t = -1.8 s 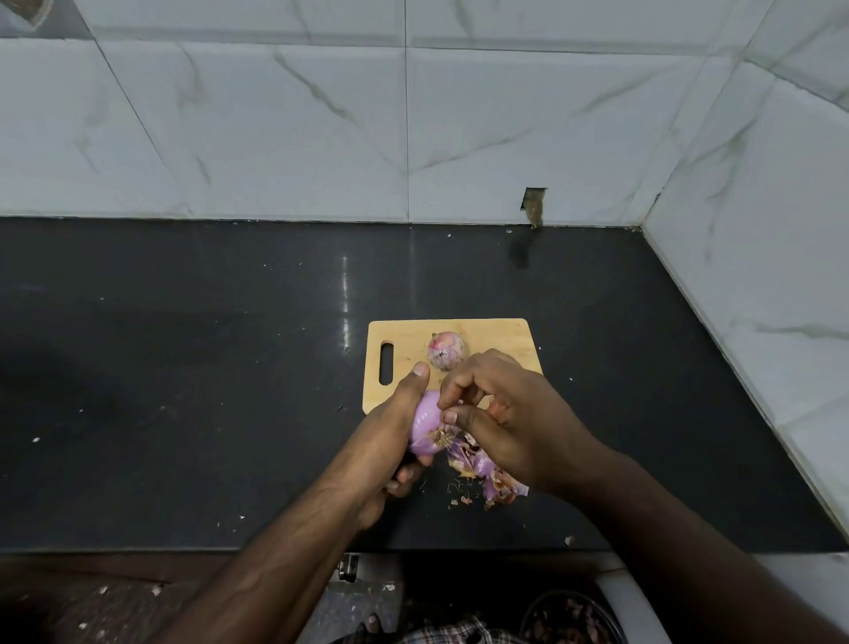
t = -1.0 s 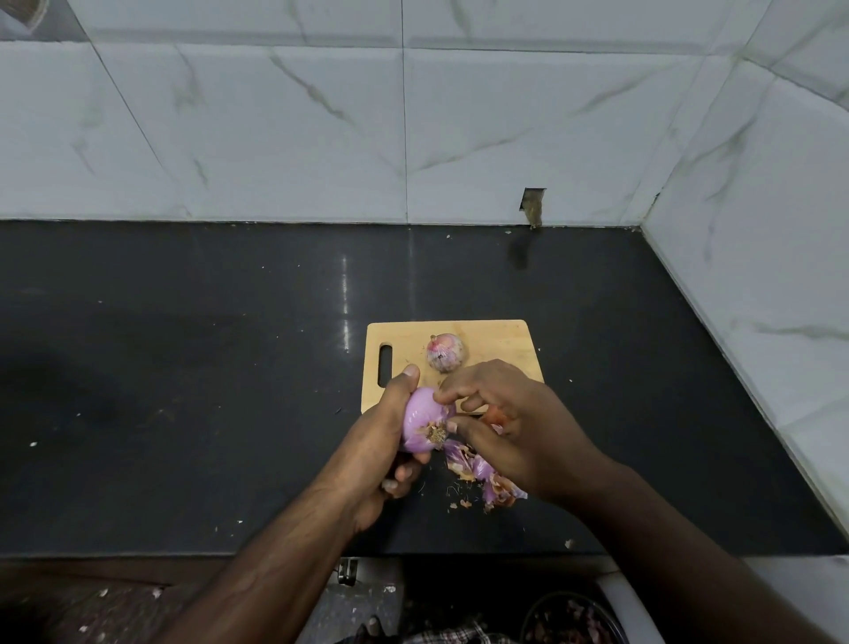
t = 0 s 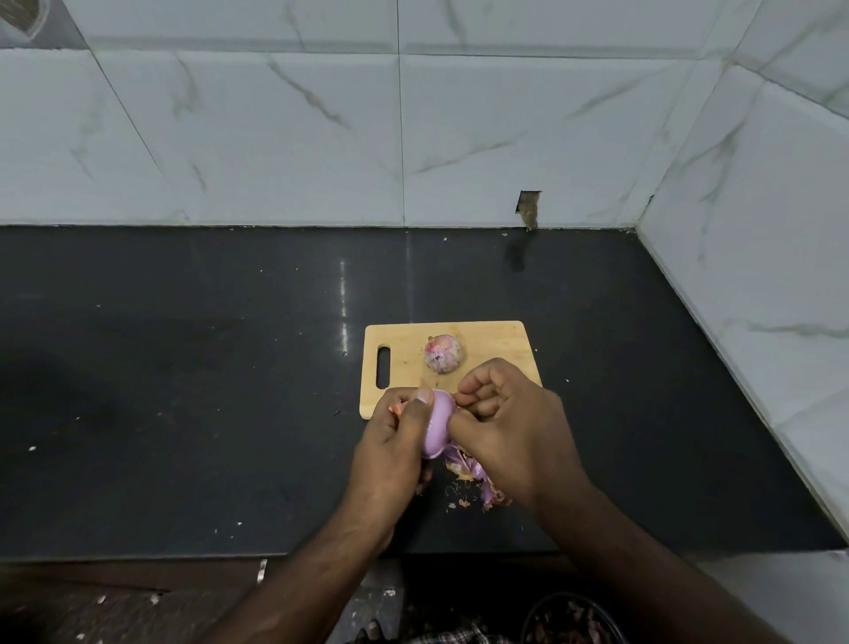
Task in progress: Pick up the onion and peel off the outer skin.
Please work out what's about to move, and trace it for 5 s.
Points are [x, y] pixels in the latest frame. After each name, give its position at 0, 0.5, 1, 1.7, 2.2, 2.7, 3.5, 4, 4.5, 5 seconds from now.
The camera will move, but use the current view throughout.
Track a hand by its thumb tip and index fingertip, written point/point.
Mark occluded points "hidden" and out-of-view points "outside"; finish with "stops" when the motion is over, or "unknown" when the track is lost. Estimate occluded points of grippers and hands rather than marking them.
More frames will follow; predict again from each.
smooth purple onion: [435, 422] [433, 422] [433, 429] [438, 431] [431, 421] [428, 444] [426, 425] [428, 433] stops
left hand: [424, 387]/[441, 410] [421, 394]/[442, 404] [424, 405]/[444, 412] [432, 402]/[452, 407] [422, 390]/[440, 402] [436, 398]/[443, 437] [413, 369]/[450, 434] [428, 390]/[432, 455] [424, 383]/[434, 446] [427, 388]/[438, 449]
right hand: [457, 412]/[460, 399] [464, 413]/[464, 393] [455, 416]/[463, 398] [464, 420]/[475, 407] [462, 405]/[469, 392] [486, 417]/[486, 413] [453, 437]/[436, 391] [441, 447]/[422, 393] [441, 437]/[436, 394] [447, 432]/[441, 402]

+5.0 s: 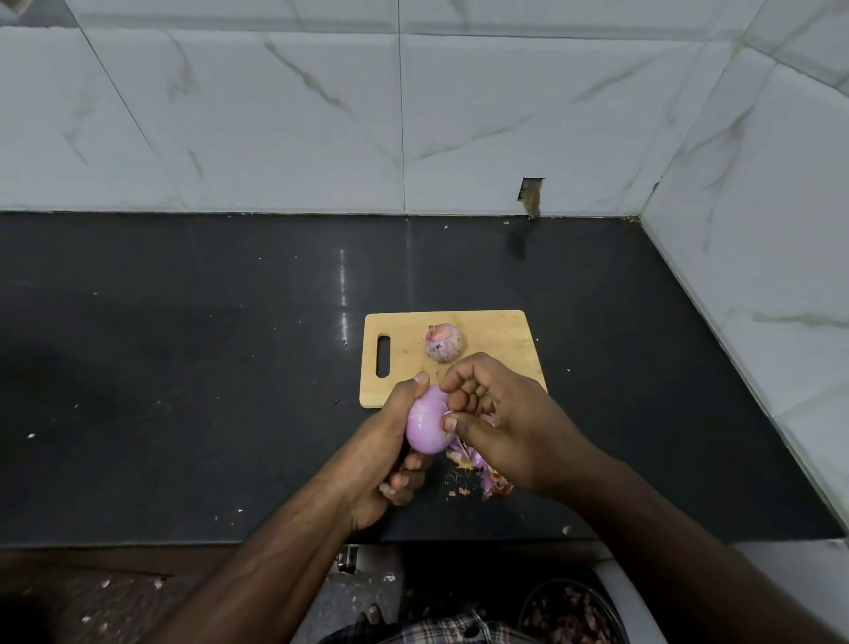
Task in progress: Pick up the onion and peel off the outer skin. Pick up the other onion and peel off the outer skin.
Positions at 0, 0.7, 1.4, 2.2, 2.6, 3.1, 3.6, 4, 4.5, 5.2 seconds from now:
smooth purple onion: [430, 420] [429, 403] [431, 413] [418, 397] [423, 415] [406, 400] [431, 390] [440, 392] [458, 388] [505, 333]
left hand: [427, 377]/[438, 437] [418, 363]/[440, 422] [423, 370]/[445, 442] [404, 358]/[430, 415] [412, 378]/[432, 435] [403, 366]/[425, 401] [432, 354]/[450, 385] [449, 363]/[450, 385] [462, 407]/[459, 364] [433, 388]/[445, 406]
right hand: [447, 421]/[441, 391] [468, 409]/[465, 396] [473, 407]/[450, 383] [487, 388]/[480, 369] [441, 409]/[445, 415] [473, 398]/[480, 394] [452, 402]/[441, 385] [467, 410]/[468, 422] [438, 428]/[455, 345] [485, 360]/[504, 313]

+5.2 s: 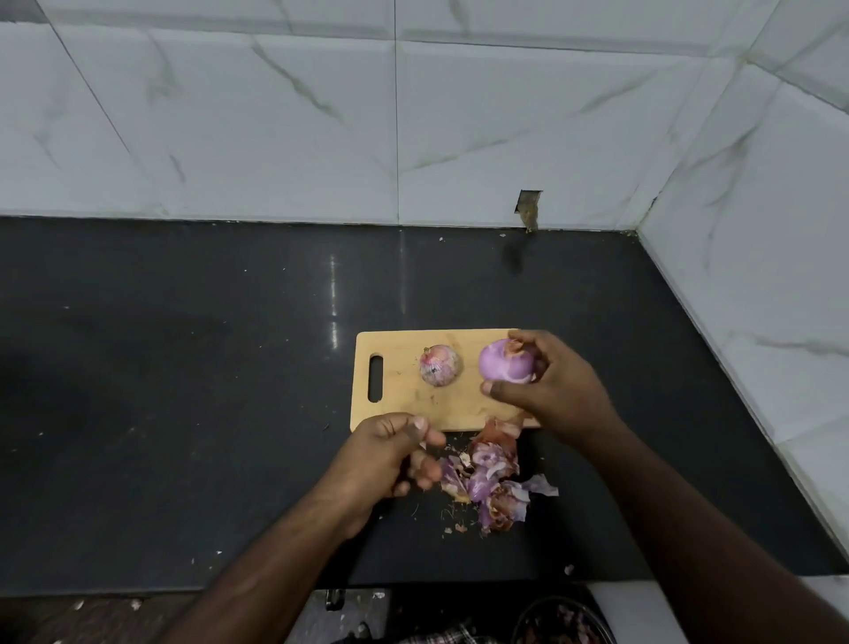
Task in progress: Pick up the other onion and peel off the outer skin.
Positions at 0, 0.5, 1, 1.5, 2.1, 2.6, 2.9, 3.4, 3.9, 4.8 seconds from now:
smooth purple onion: [507, 363] [500, 342] stops
pale pink papery onion: [439, 365] [439, 365] [439, 365] [437, 364] [449, 418] [469, 434] [476, 446] [458, 453] [457, 457] [454, 443]
left hand: [430, 420]/[443, 439] [413, 430]/[422, 425] [410, 429]/[418, 423] [414, 429]/[420, 421] [441, 423]/[445, 386] [460, 440]/[467, 401] [459, 444]/[476, 407] [461, 451]/[464, 421] [452, 461]/[465, 427] [458, 466]/[461, 415]
right hand: [485, 389]/[505, 338] [487, 362]/[497, 319] [486, 369]/[489, 313] [419, 386]/[424, 333] [449, 431]/[441, 380] [477, 422]/[468, 396] [489, 417]/[483, 420] [469, 447]/[456, 428] [487, 433]/[476, 433] [465, 458]/[460, 416]

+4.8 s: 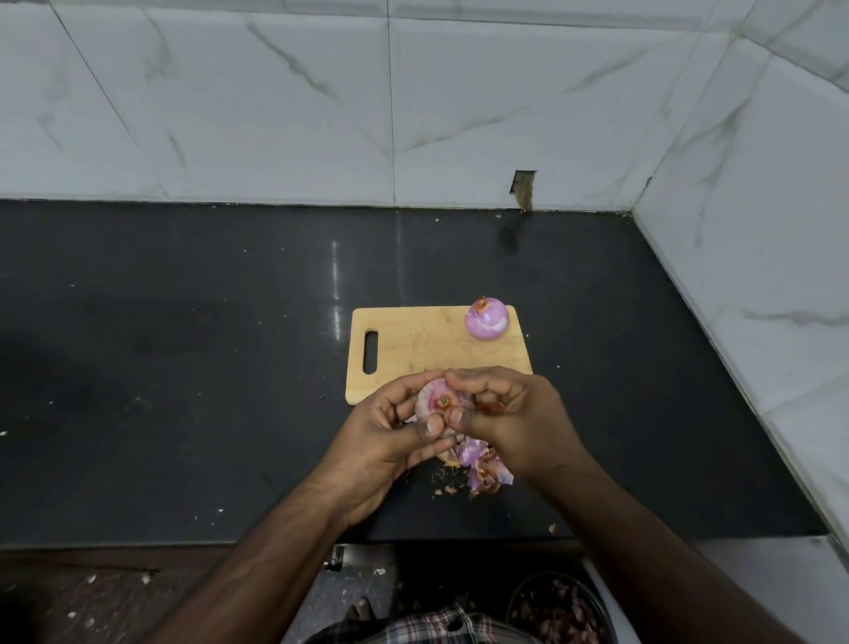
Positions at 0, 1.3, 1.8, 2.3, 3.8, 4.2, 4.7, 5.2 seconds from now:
left hand: [445, 424]/[450, 380] [441, 410]/[442, 375] [446, 413]/[441, 355] [438, 402]/[441, 360] [458, 436]/[447, 384] [439, 412]/[456, 393] [427, 399]/[456, 392] [443, 383]/[465, 384]
right hand: [452, 418]/[447, 379] [457, 412]/[457, 368] [465, 385]/[458, 365] [457, 390]/[455, 362] [454, 407]/[447, 378] [459, 398]/[456, 401] [449, 410]/[437, 387] [466, 382]/[452, 369]

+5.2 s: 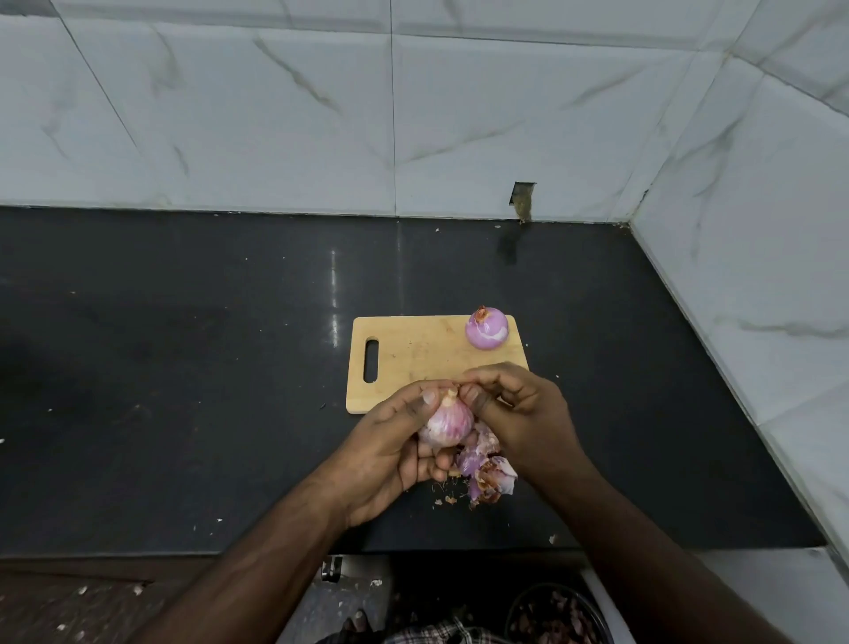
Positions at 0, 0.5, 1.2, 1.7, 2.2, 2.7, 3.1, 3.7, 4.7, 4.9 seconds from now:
pale pink papery onion: [447, 418] [444, 409] [441, 412] [429, 415] [439, 416] [435, 411] [432, 410] [439, 405] [441, 394] [440, 389]
left hand: [445, 393]/[466, 394] [424, 355]/[472, 389] [425, 364]/[462, 390] [415, 366]/[446, 398] [443, 391]/[459, 408] [427, 379]/[452, 397] [423, 377]/[454, 395] [436, 388]/[450, 376] [437, 382]/[453, 384] [438, 382]/[443, 365]
right hand: [467, 392]/[453, 379] [443, 424]/[440, 375] [468, 396]/[455, 392] [501, 410]/[485, 401] [443, 422]/[440, 373] [443, 420]/[440, 418] [445, 417]/[447, 394] [437, 416]/[445, 370] [472, 405]/[462, 393] [460, 403]/[457, 405]

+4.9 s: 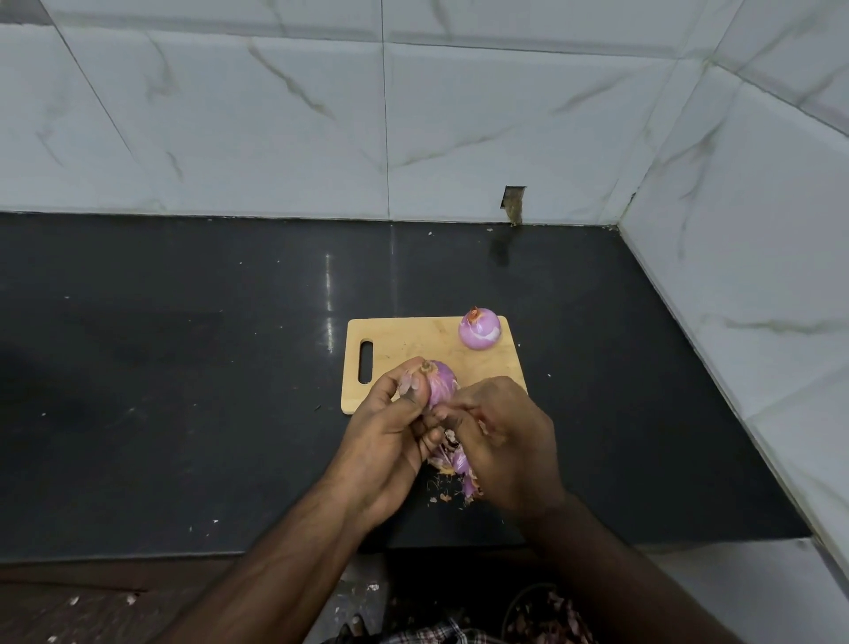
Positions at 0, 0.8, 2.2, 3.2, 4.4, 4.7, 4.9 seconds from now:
pale pink papery onion: [432, 386] [438, 395] [440, 420] [436, 427] [440, 420] [433, 423] [432, 423]
left hand: [430, 380]/[435, 363] [425, 392]/[443, 365] [444, 431]/[448, 387] [434, 429]/[443, 397] [454, 442]/[444, 391] [444, 445]/[441, 389] [444, 442]/[443, 390]
right hand: [452, 400]/[449, 402] [451, 396]/[450, 371] [464, 397]/[449, 394] [456, 413]/[443, 404] [466, 394]/[456, 395] [472, 410]/[452, 385] [455, 422]/[445, 395]

